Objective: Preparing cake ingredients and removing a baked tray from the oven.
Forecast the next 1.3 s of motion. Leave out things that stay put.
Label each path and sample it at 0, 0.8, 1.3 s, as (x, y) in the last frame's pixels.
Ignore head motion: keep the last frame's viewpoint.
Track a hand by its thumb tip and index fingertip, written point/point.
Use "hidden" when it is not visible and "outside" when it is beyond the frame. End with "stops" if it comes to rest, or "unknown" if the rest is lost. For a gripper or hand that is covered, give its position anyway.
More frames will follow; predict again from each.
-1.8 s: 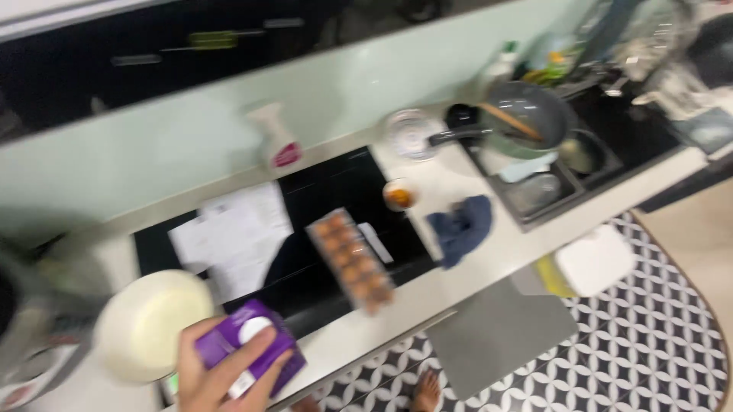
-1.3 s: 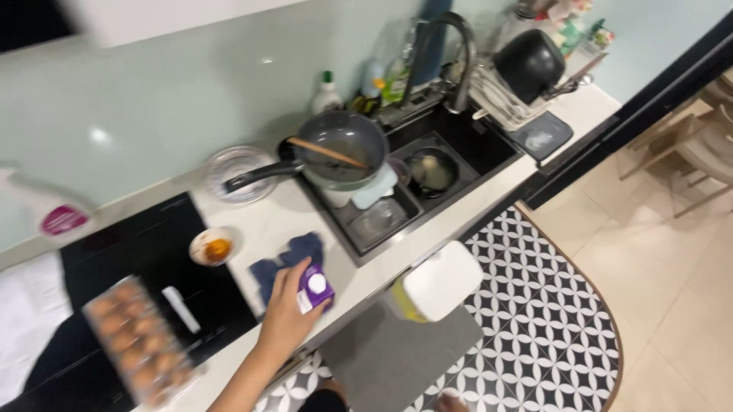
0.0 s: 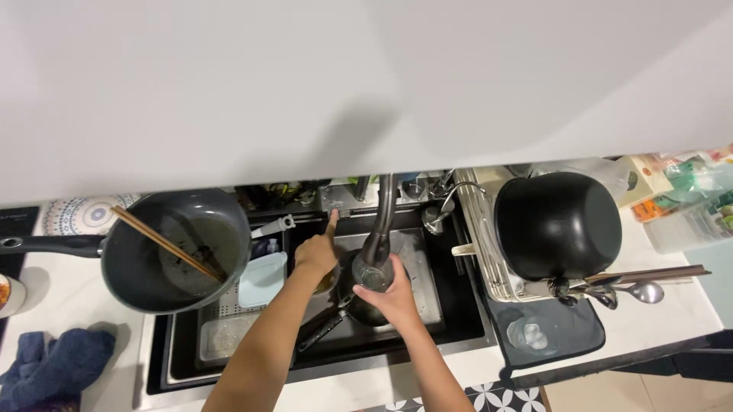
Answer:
left hand: (335, 251)/(333, 207) (328, 221)/(334, 221) (325, 214)/(338, 217)
right hand: (356, 288)/(376, 257) (360, 297)/(381, 259) (361, 302)/(380, 265)

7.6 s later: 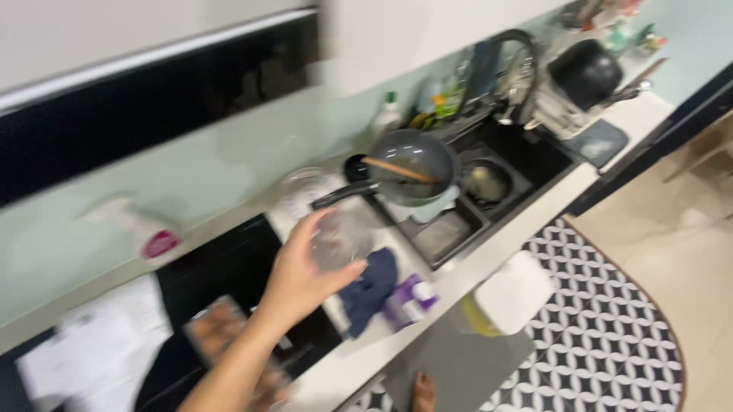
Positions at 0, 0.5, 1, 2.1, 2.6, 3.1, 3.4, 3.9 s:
purple cream carton: (409, 302) (409, 302) (409, 302) (487, 296) (561, 244) (607, 211) outside outside
clear drinking glass: (340, 240) (450, 181) (378, 257) (421, 183) stops
black refrigerator door: (670, 124) (670, 124) (670, 124) (670, 124) (670, 124) outside (732, 61) hidden
left hand: (356, 267)/(334, 213) (450, 185)/(453, 167) (379, 270)/(383, 239) unknown

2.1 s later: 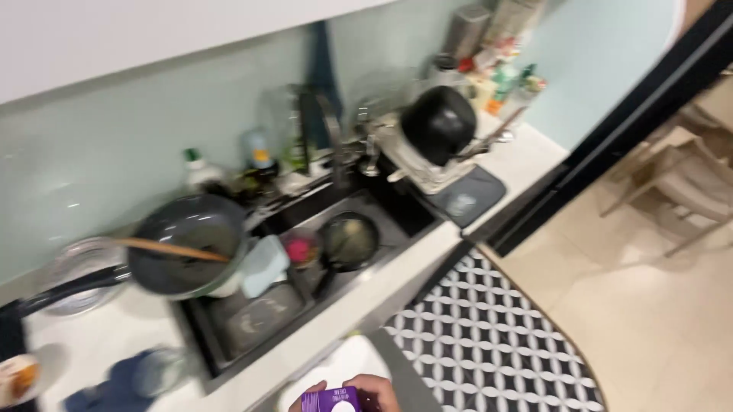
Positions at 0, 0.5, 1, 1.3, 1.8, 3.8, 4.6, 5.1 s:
purple cream carton: (332, 401) (461, 296) (532, 239) (642, 129) outside hidden hidden hidden
black refrigerator door: (630, 132) (630, 132) (679, 62) (662, 49) hidden hidden hidden hidden
right hand: (350, 402)/(355, 383) (541, 240)/(538, 228) (683, 66)/(688, 60) (685, 61)/(681, 55) unknown

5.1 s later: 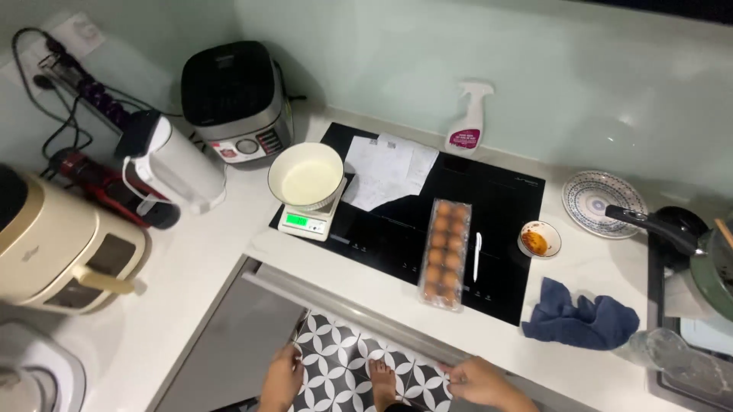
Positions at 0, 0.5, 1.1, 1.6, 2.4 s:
gray cutlery drawer: (366, 324) (359, 333) (356, 322) (354, 312) (345, 292)
small metal whisk: hidden (280, 293) (291, 303) (321, 267) (340, 248)
left hand: (299, 357)/(296, 347) (304, 351)/(304, 342) (276, 341)/(272, 330) (317, 279)/(316, 265) (334, 263)/(340, 228)
right hand: (450, 376)/(451, 370) (397, 399)/(404, 399) unknown

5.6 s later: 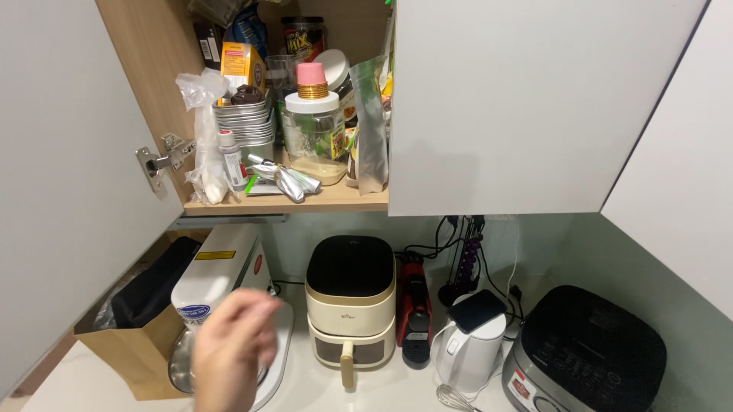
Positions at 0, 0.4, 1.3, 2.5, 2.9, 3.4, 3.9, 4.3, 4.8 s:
light gray cabinet door: (521, 103) (518, 94) (706, 163) (520, 142) hidden hidden hidden hidden hidden
blue and white sugar bag: hidden hidden (462, 125) (382, 264) outside outside outside (445, 407) (471, 316)
small green bag clip: hidden hidden (446, 95) (419, 252) outside outside (415, 376) (424, 329) hidden
left hand: (261, 310)/(271, 309) (402, 178)/(385, 159) (411, 188)/(404, 192) (393, 226)/(391, 234) (414, 407)/(413, 408) outside (409, 378)/(405, 380) (422, 400)/(446, 378) (423, 311)/(458, 325)

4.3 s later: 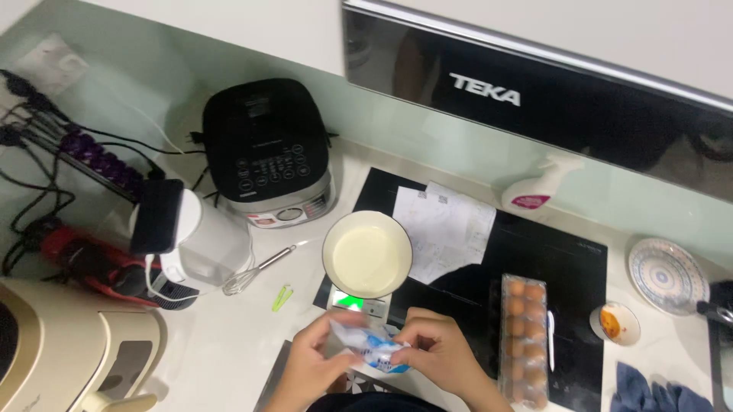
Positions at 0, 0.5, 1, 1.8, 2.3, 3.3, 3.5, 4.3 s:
blue and white sugar bag: (372, 346) (325, 281) (309, 254) (311, 248) (312, 248) (306, 241) (309, 240) (313, 238)
left hand: (347, 352)/(342, 308) (269, 314)/(306, 263) (310, 270)/(290, 247) (315, 263)/(289, 244) (314, 261)/(289, 244) (309, 257)/(283, 242) (311, 256)/(285, 241) (316, 255)/(288, 237)
right hand: (396, 358)/(401, 349) (342, 274)/(341, 273) (352, 242)/(353, 235) (352, 247)/(359, 241) (353, 247)/(363, 242) (391, 394)/(406, 391) (388, 395)/(403, 389) (386, 389)/(406, 388)

